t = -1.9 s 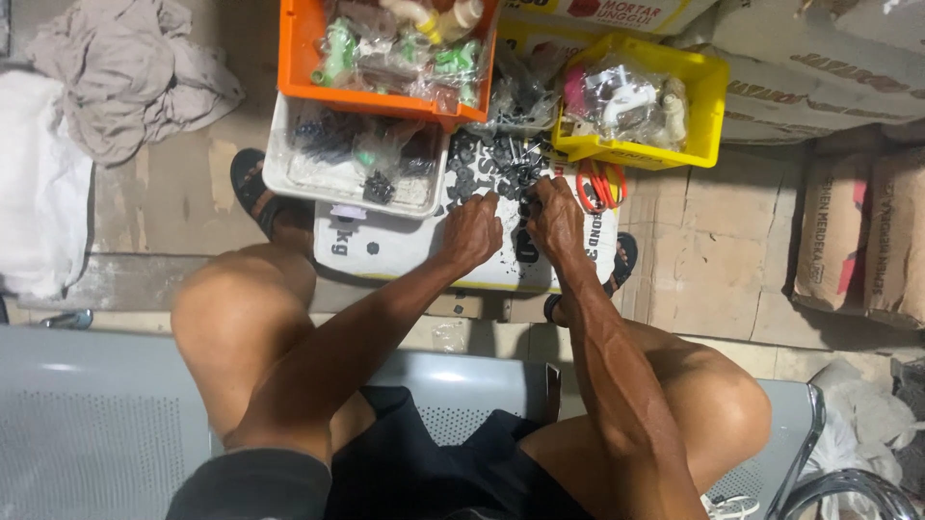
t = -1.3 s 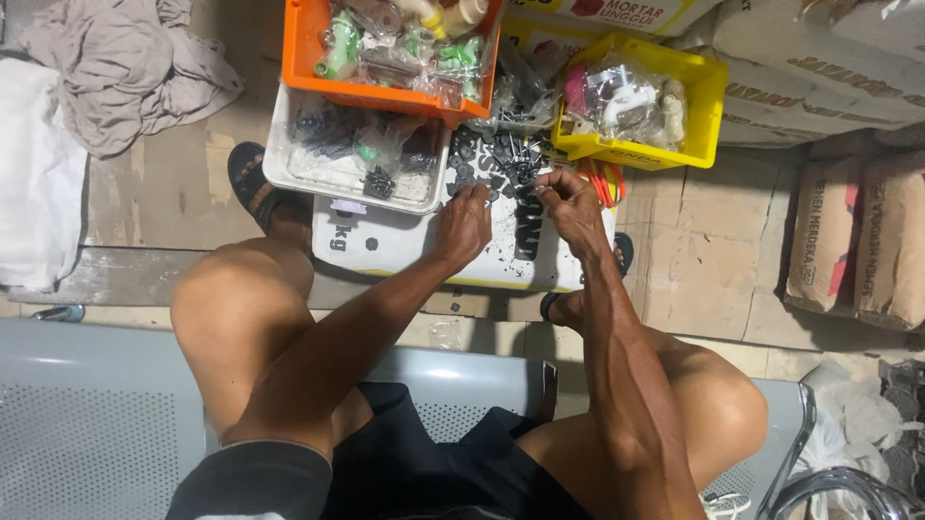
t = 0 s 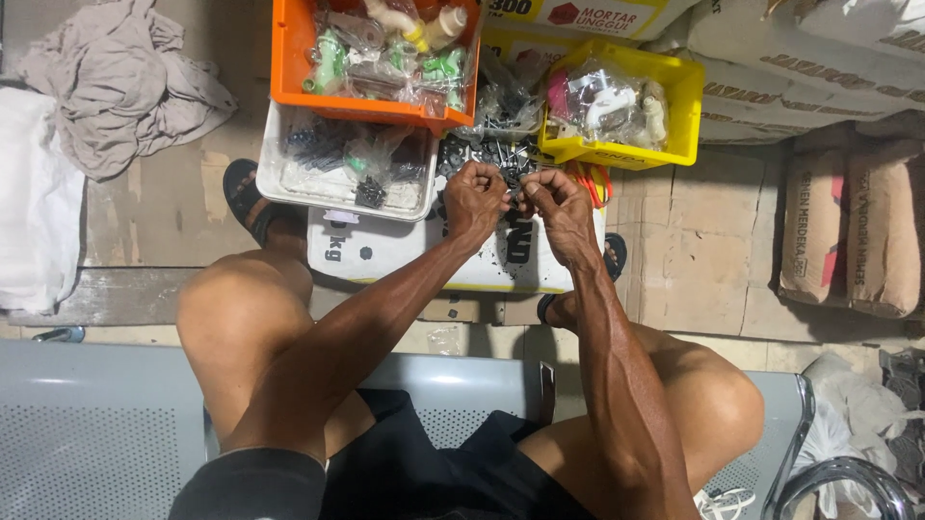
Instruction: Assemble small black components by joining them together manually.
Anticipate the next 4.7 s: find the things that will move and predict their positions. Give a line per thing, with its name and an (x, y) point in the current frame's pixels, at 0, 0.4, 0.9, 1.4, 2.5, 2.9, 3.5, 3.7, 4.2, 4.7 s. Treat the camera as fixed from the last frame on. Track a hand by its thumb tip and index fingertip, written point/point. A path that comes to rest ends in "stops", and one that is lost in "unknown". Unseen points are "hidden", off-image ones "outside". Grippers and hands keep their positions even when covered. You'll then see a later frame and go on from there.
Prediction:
small dark screw: (519, 189) (517, 180) (500, 193) hidden hidden hidden hidden hidden hidden hidden
small dark screw: hidden hidden hidden hidden hidden (552, 169) (535, 186) (526, 178) (518, 181) (551, 175)
small black washer: hidden hidden hidden hidden hidden (515, 153) (529, 186) (523, 177) (515, 180) (551, 175)
left hand: (498, 177)/(498, 173) (506, 183)/(514, 179) (481, 205)/(483, 196) (484, 209)/(486, 203) (520, 215)/(520, 221) (511, 153)/(515, 152) (528, 191)/(533, 194) (512, 168)/(520, 163) (508, 177)/(523, 174) (480, 207)/(486, 193)
right hand: (525, 186)/(521, 181) (515, 189)/(521, 172) (504, 196)/(503, 191) (552, 183)/(543, 179) (553, 181)/(562, 179) (553, 183)/(549, 177) (536, 199)/(533, 199) (523, 189)/(535, 160) (519, 184)/(520, 169) (548, 183)/(540, 173)

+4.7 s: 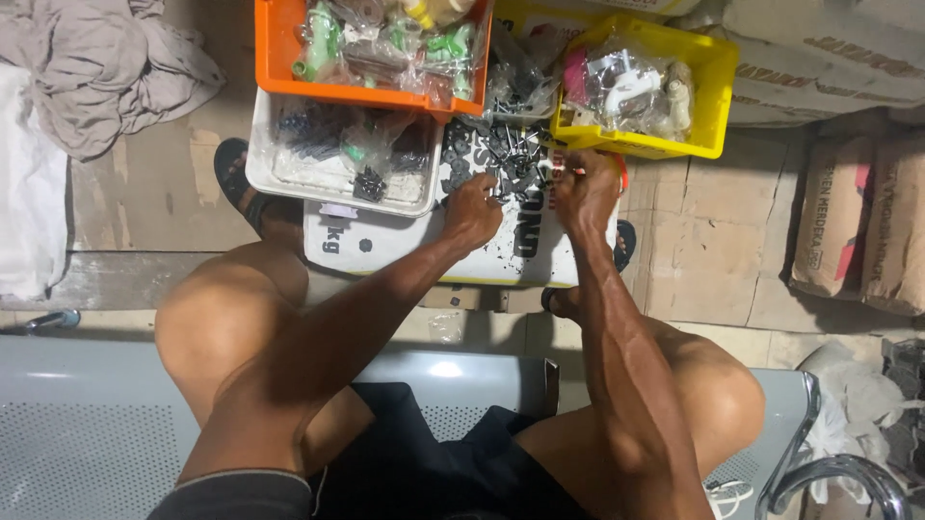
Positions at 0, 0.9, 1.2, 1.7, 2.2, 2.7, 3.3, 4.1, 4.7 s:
small dark screw: hidden hidden hidden hidden (544, 180) (522, 184) (531, 171) (555, 174) hidden
small black washer: hidden hidden hidden hidden hidden (516, 174) (528, 171) (555, 174) hidden
left hand: (490, 200)/(497, 184) (499, 208)/(497, 195) (499, 208)/(496, 193) (483, 198)/(492, 188) (486, 182)/(491, 180) (507, 169)/(511, 164) (520, 171)/(531, 166) (483, 199)/(485, 195) (485, 193)/(486, 194)
right hand: (564, 176)/(557, 165) (541, 181)/(544, 162) (558, 190)/(556, 177) (562, 179)/(566, 177) (542, 185)/(541, 177) (525, 194)/(515, 192) (528, 185)/(531, 164) (550, 175)/(549, 166) (522, 163)/(520, 155)

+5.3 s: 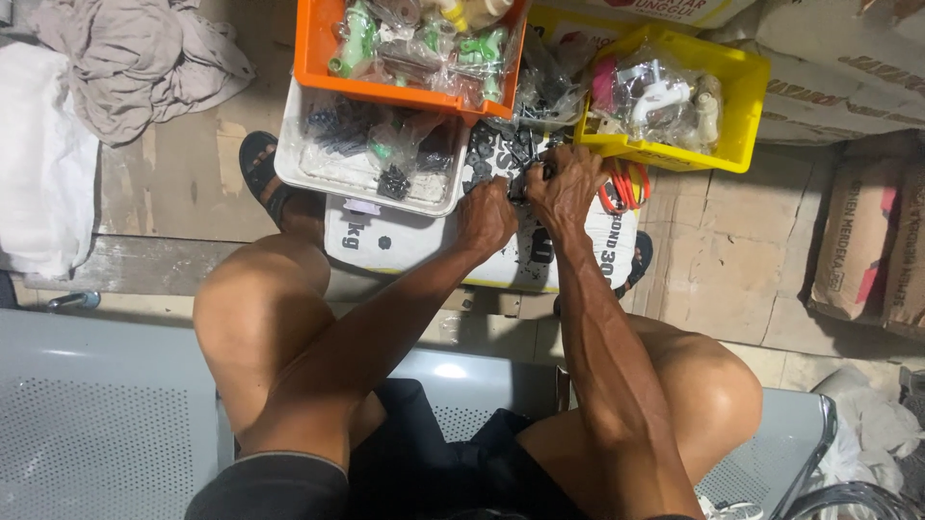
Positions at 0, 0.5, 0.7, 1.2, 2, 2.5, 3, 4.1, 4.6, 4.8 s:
small dark screw: hidden hidden hidden hidden (558, 146) (597, 151) (588, 182) (553, 179) stops
small black washer: hidden hidden hidden hidden hidden hidden (558, 157) (546, 170) stops
left hand: (503, 198)/(506, 201) (530, 173)/(534, 159) (559, 170)/(565, 175) (537, 173)/(541, 183) (498, 159)/(498, 148) (529, 157)/(527, 160) (549, 152)/(556, 142) (539, 155)/(544, 149) (539, 172)/(551, 164) (533, 173)/(546, 166)
right hand: (538, 171)/(546, 164) (569, 186)/(567, 173) (592, 178)/(591, 161) (563, 161)/(551, 149) (562, 156)/(558, 146) (601, 153)/(602, 144) (593, 197)/(596, 165) (571, 191)/(563, 175) (568, 190)/(562, 178) (559, 197)/(551, 185)

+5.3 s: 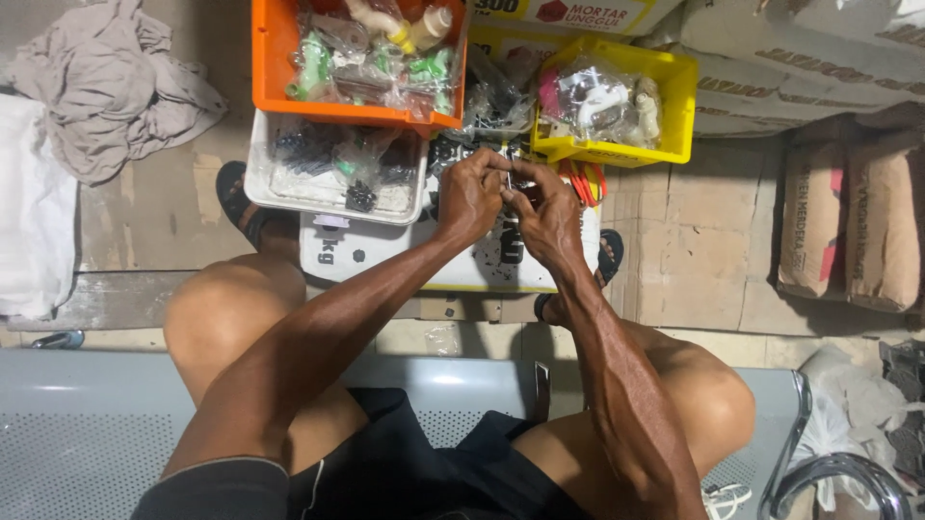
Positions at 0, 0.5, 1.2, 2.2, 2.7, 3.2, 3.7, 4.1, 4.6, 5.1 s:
small dark screw: (507, 178) (520, 197) hidden hidden hidden hidden hidden hidden hidden hidden
small black washer: (506, 175) (520, 197) hidden hidden hidden hidden hidden hidden hidden hidden
small dark screw: hidden hidden (523, 208) (529, 182) (514, 190) (551, 210) hidden hidden hidden hidden
small black washer: hidden hidden hidden (516, 179) (511, 191) (551, 210) hidden hidden hidden hidden
small dark screw: hidden hidden hidden hidden hidden hidden hidden (508, 207) (517, 189) (511, 190)
small black washer: hidden hidden hidden hidden hidden hidden hidden (480, 194) (506, 191) (508, 190)
left hand: (495, 172)/(511, 166) (488, 214)/(489, 208) (478, 224)/(475, 208) (516, 188)/(515, 185) (505, 202)/(510, 190) (481, 195)/(480, 190) (478, 195)/(477, 192) (480, 193)/(483, 195) (500, 194)/(508, 194) (501, 199)/(504, 204)
right hand: (510, 189)/(511, 166) (518, 203)/(518, 198) (523, 220)/(524, 216) (535, 188)/(533, 188) (513, 197)/(512, 195) (544, 222)/(548, 217) (520, 206)/(526, 200) (505, 212)/(509, 204) (523, 191)/(521, 184) (517, 200)/(512, 192)

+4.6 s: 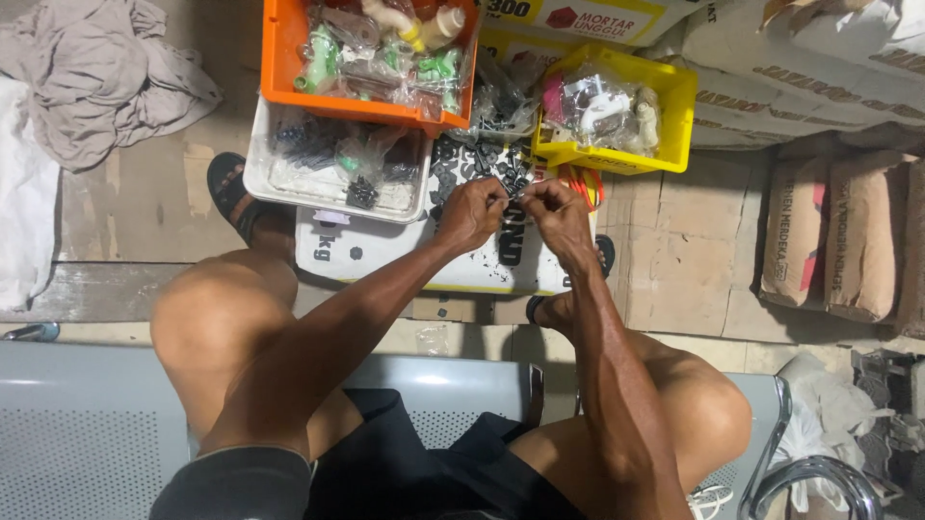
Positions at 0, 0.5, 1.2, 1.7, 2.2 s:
small dark screw: (519, 198) (512, 198) (506, 218) hidden hidden
small black washer: (506, 199) (509, 198) (506, 218) hidden hidden
left hand: (500, 202)/(508, 202) (501, 207)/(504, 212) (493, 211)/(489, 204) (507, 205)/(504, 196) (477, 195)/(471, 196)
right hand: (525, 200)/(523, 193) (518, 208)/(514, 201) (504, 230)/(506, 225) (519, 217)/(525, 216) (515, 219)/(524, 216)

